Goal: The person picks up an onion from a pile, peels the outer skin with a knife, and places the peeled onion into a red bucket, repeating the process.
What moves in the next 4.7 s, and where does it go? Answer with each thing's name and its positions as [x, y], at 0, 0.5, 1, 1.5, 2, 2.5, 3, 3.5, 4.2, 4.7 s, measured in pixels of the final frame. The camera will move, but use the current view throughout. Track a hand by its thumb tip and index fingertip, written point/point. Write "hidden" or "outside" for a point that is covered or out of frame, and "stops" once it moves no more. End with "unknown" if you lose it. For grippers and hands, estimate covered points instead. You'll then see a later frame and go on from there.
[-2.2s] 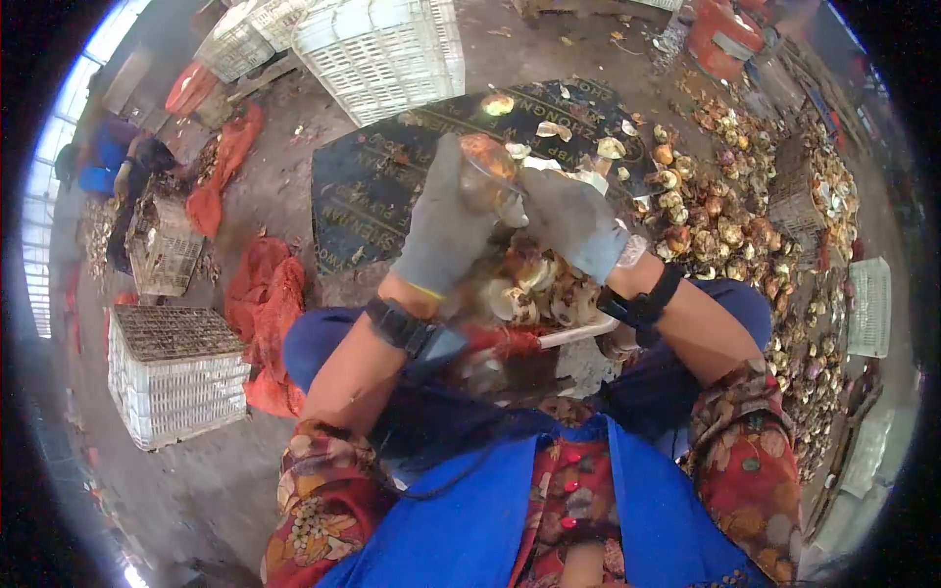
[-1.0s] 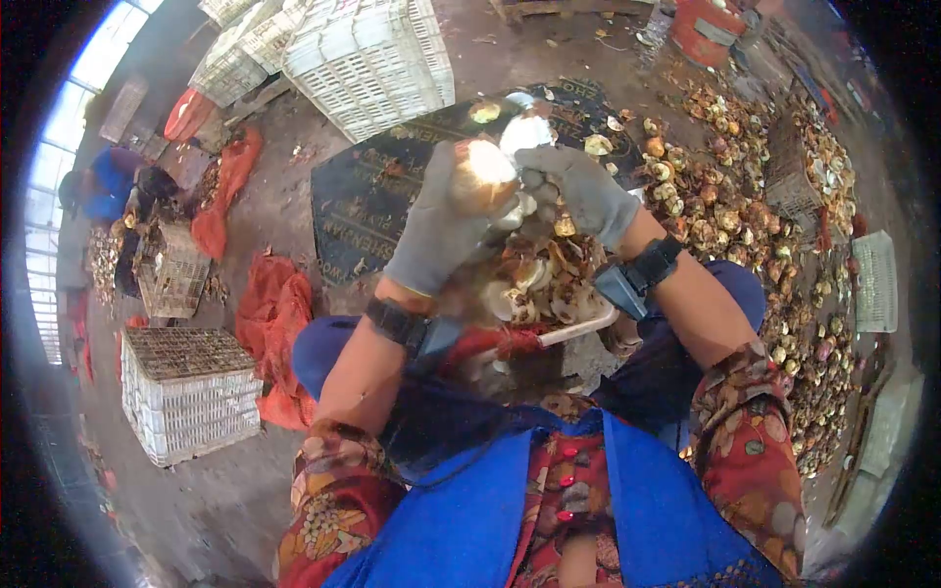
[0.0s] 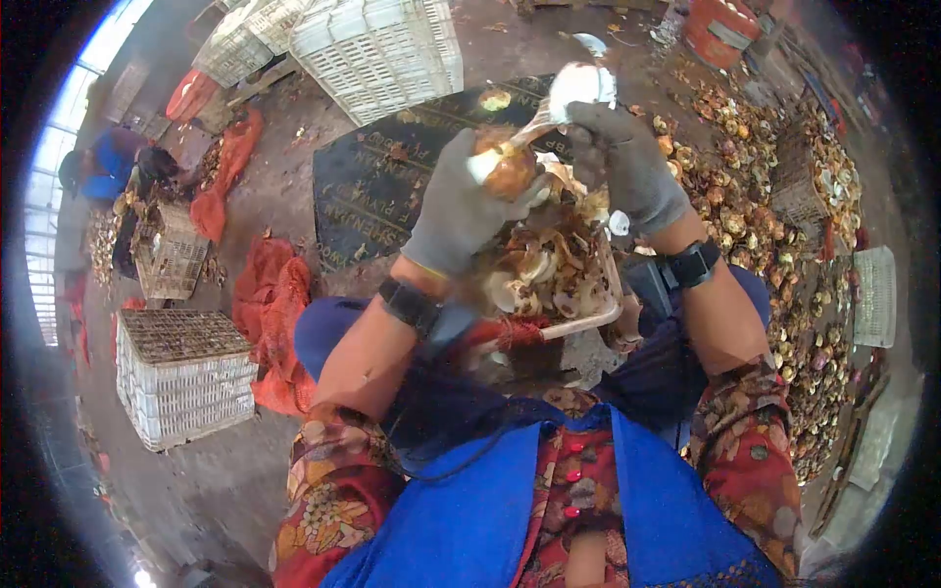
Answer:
onion: [500, 166] [467, 144] [434, 123] [493, 140] [500, 153] [489, 140] [517, 152] [463, 141] [467, 144] [501, 157]
hooked peeling knife: [604, 81] [507, 173] [481, 246] [533, 166] [527, 170] [559, 137] [578, 120] [517, 173] [524, 170] [545, 163]
left hand: [523, 178]/[518, 144] [436, 121]/[483, 113] [403, 103]/[434, 93] [516, 153]/[492, 113] [510, 151]/[504, 126] [506, 148]/[499, 113] [496, 132]/[524, 130] [478, 136]/[475, 125] [480, 146]/[475, 125] [487, 147]/[509, 143]
right hand: [580, 122]/[560, 127] [533, 179]/[536, 166] [509, 252]/[493, 227] [535, 185]/[540, 154] [527, 192]/[530, 167] [526, 165]/[519, 171] [555, 136]/[538, 128] [549, 190]/[534, 165] [515, 195]/[512, 188] [516, 175]/[529, 142]

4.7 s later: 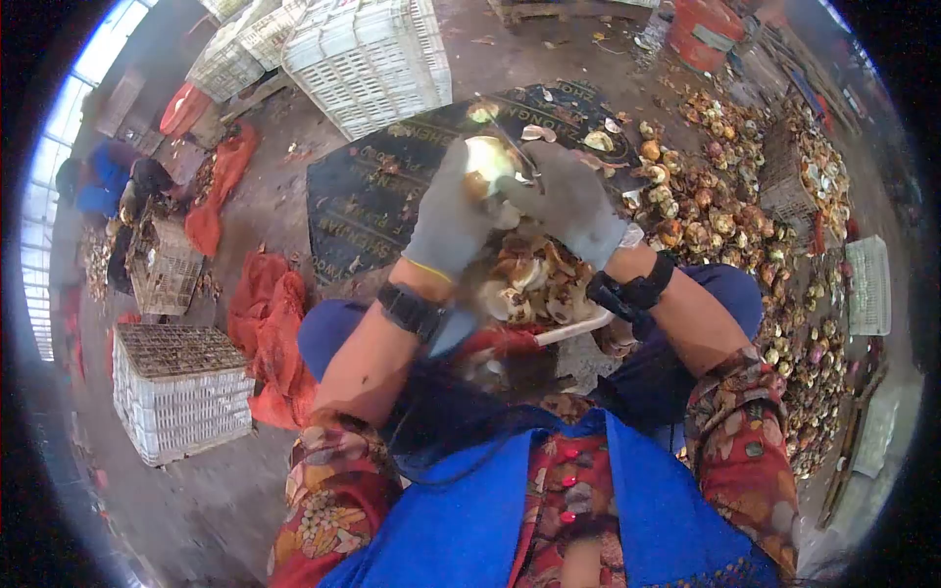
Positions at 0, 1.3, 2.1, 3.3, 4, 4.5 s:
onion: [490, 166] [451, 152] [467, 162] [512, 193] [521, 191] [511, 170]
hooked peeling knife: [532, 171] [511, 184] [528, 181] [550, 176] [579, 144] [589, 137]
left hand: [477, 157]/[497, 153] [477, 164]/[457, 138] [503, 183]/[491, 147] [518, 194]/[531, 170] [521, 221]/[513, 161] [532, 198]/[535, 163]
right hand: [505, 183]/[517, 150] [530, 193]/[527, 182] [524, 194]/[526, 179] [531, 184]/[514, 161] [556, 166]/[551, 166] [569, 152]/[555, 161]

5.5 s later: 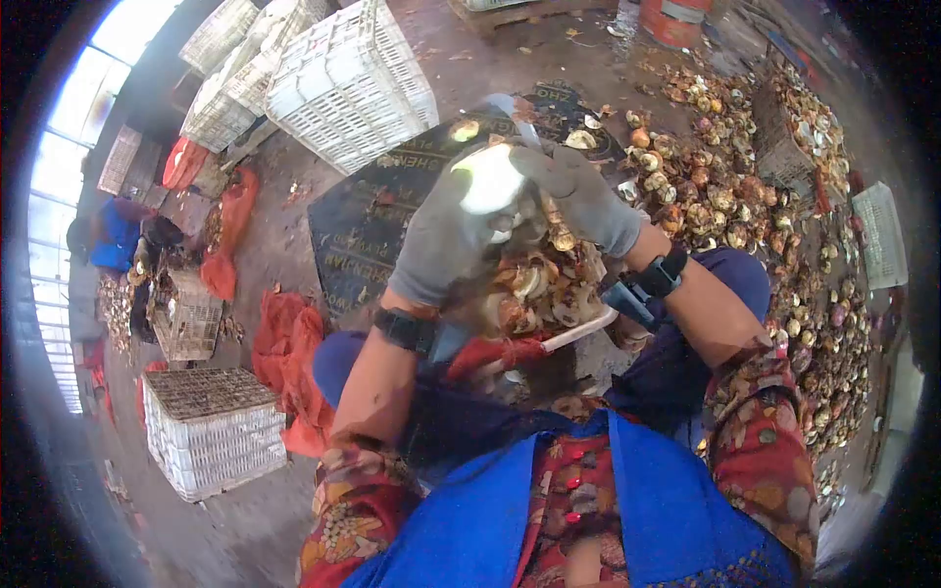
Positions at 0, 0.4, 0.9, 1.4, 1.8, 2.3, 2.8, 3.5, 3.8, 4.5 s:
onion: [490, 178] [493, 176] [496, 183] [446, 156] [447, 154] [465, 162] [499, 183] [499, 178] [485, 179] [485, 180]
hooked peeling knife: [531, 137] [533, 158] [539, 161] [503, 161] [498, 173] [523, 160] [550, 146] [582, 105] [586, 112] [556, 146]
left hand: [482, 194]/[501, 160] [510, 193]/[490, 154] [515, 194]/[498, 166] [449, 162]/[461, 143] [453, 156]/[445, 133] [470, 165]/[476, 145] [507, 187]/[497, 155] [510, 197]/[496, 150] [505, 207]/[463, 134] [506, 212]/[466, 134]
right hand: [525, 161]/[507, 160] [517, 183]/[504, 147] [520, 187]/[511, 160] [522, 181]/[515, 157] [521, 189]/[519, 175] [513, 197]/[494, 186] [530, 169]/[524, 150] [567, 121]/[557, 143] [576, 132]/[570, 124] [561, 171]/[556, 156]

